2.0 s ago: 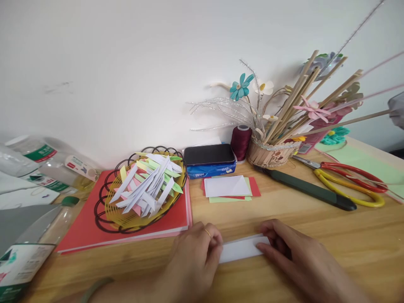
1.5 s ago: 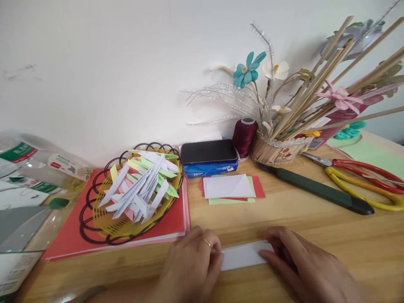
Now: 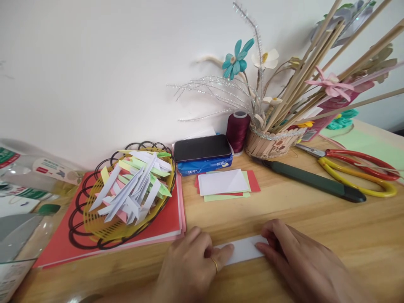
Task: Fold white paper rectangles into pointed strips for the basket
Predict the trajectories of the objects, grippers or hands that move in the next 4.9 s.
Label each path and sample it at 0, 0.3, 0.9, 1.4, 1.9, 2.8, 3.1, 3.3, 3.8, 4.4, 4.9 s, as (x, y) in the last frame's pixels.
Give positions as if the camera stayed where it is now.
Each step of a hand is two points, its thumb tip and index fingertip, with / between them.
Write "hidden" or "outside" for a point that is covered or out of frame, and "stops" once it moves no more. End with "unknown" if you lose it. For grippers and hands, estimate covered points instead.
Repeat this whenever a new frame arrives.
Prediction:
white paper rectangle: (241, 250) (240, 250) (244, 249) (234, 253) (236, 255) (236, 257) (236, 253) (235, 255) (235, 252) (234, 268) (211, 292)
left hand: (216, 250)/(231, 245) (219, 250)/(232, 243) (220, 249)/(235, 244) (200, 258)/(208, 247) (222, 287)/(231, 257) (196, 278)/(220, 266) (198, 280)/(219, 266) (198, 282)/(217, 266) (195, 273)/(211, 266) (190, 298)/(214, 287) outside
right hand: (263, 241)/(271, 250) (261, 239)/(270, 249) (274, 262)/(264, 250) outside/(236, 264) outside/(235, 267) outside/(247, 291) outside/(233, 270) outside/(253, 264) (297, 299)/(272, 256) (276, 268)/(272, 273) outside

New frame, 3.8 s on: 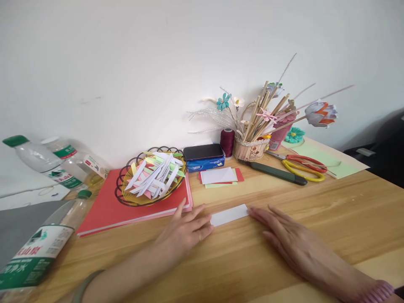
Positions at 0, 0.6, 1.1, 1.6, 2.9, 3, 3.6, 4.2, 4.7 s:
white paper rectangle: (228, 215) (227, 216) (214, 220) (228, 219) (224, 219) (225, 219) (224, 218) (234, 229) (233, 224)
left hand: (201, 232)/(212, 229) (201, 229)/(215, 227) (221, 234)/(229, 239) (218, 238)/(222, 221) (218, 239)/(216, 212) (217, 239)/(217, 212) (220, 239)/(220, 212) (213, 233)/(225, 222) (219, 244)/(223, 242)
right hand: (264, 234)/(251, 213) (251, 214)/(249, 219) (231, 260)/(215, 252) (232, 239)/(216, 233) (230, 242)/(214, 231) (233, 244)/(216, 232) (232, 241)/(217, 230) (248, 248)/(231, 241) (242, 248)/(234, 248)

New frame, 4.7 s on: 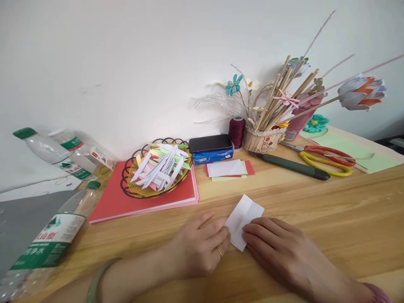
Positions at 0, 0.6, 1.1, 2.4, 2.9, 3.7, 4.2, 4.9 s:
white paper rectangle: (243, 221) (243, 220) (241, 221) (244, 222) (252, 232) (252, 254) stops
left hand: (227, 240)/(232, 238) (225, 243)/(229, 240) (227, 246)/(226, 248) (232, 247)/(226, 246) (222, 235)/(226, 232) (222, 235)/(229, 234) (221, 232)/(229, 229) (226, 235)/(234, 230)
right hand: (253, 247)/(244, 245) (243, 242)/(244, 252) (245, 235)/(248, 246) (265, 263)/(240, 245) (276, 282)/(245, 258) (244, 221)/(246, 226) (251, 231)/(238, 233) (252, 235)/(238, 232)

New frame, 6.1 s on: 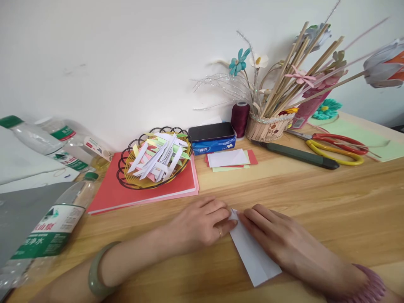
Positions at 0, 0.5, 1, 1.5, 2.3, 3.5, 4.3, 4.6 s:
white paper rectangle: (253, 246) (253, 245) (253, 245) (253, 246) (245, 217) stops
left hand: (234, 224)/(230, 220) (235, 223)/(231, 210) (228, 226)/(236, 220) (226, 228)/(236, 219) (231, 233)/(233, 233) (232, 237)/(234, 237) (238, 238)/(232, 238) (238, 237)/(231, 237)
right hand: (256, 227)/(241, 225) (250, 222)/(237, 223) (256, 224)/(237, 221) (267, 232)/(252, 231) (260, 243)/(247, 239) (250, 227)/(250, 234) stops

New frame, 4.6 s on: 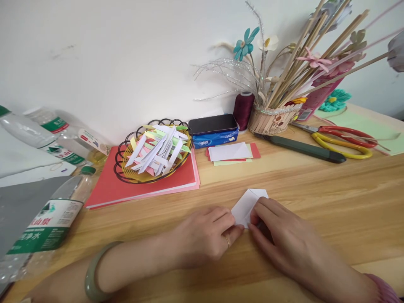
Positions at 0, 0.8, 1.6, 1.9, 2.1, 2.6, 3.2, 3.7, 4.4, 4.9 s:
white paper rectangle: (247, 210) (250, 230) (250, 237) (250, 239) (250, 238) (251, 239) (251, 239) (251, 240) (254, 243) (247, 228)
left hand: (241, 231)/(233, 231) (230, 219)/(230, 217) (227, 223)/(236, 218) (225, 223)/(235, 218) (226, 222)/(236, 218) (225, 219)/(235, 214) (227, 219)/(236, 215) (225, 221)/(235, 213) (232, 222)/(239, 217) (230, 219)/(233, 212)
right hand: (254, 222)/(255, 229) (253, 287)/(234, 253) (248, 207)/(251, 215) (251, 217)/(246, 222) (256, 217)/(244, 220) (253, 219)/(243, 219) (257, 224)/(242, 220) (254, 227)/(248, 228) (254, 224)/(242, 219) (245, 214)/(244, 219)

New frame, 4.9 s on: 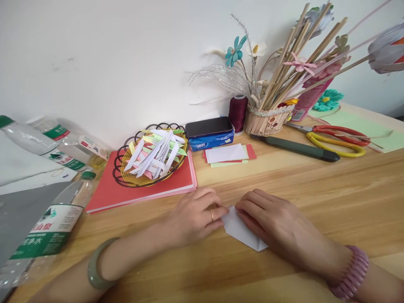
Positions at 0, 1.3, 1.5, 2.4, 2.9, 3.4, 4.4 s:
white paper rectangle: (242, 228) (234, 196) (232, 196) (234, 195) (236, 195) (237, 195) (248, 239)
right hand: (240, 214)/(240, 219) (240, 206)/(240, 216) (240, 203)/(243, 213) (241, 203)/(244, 212) (259, 230)/(236, 215) (262, 227)/(236, 216) (252, 227)/(243, 228)

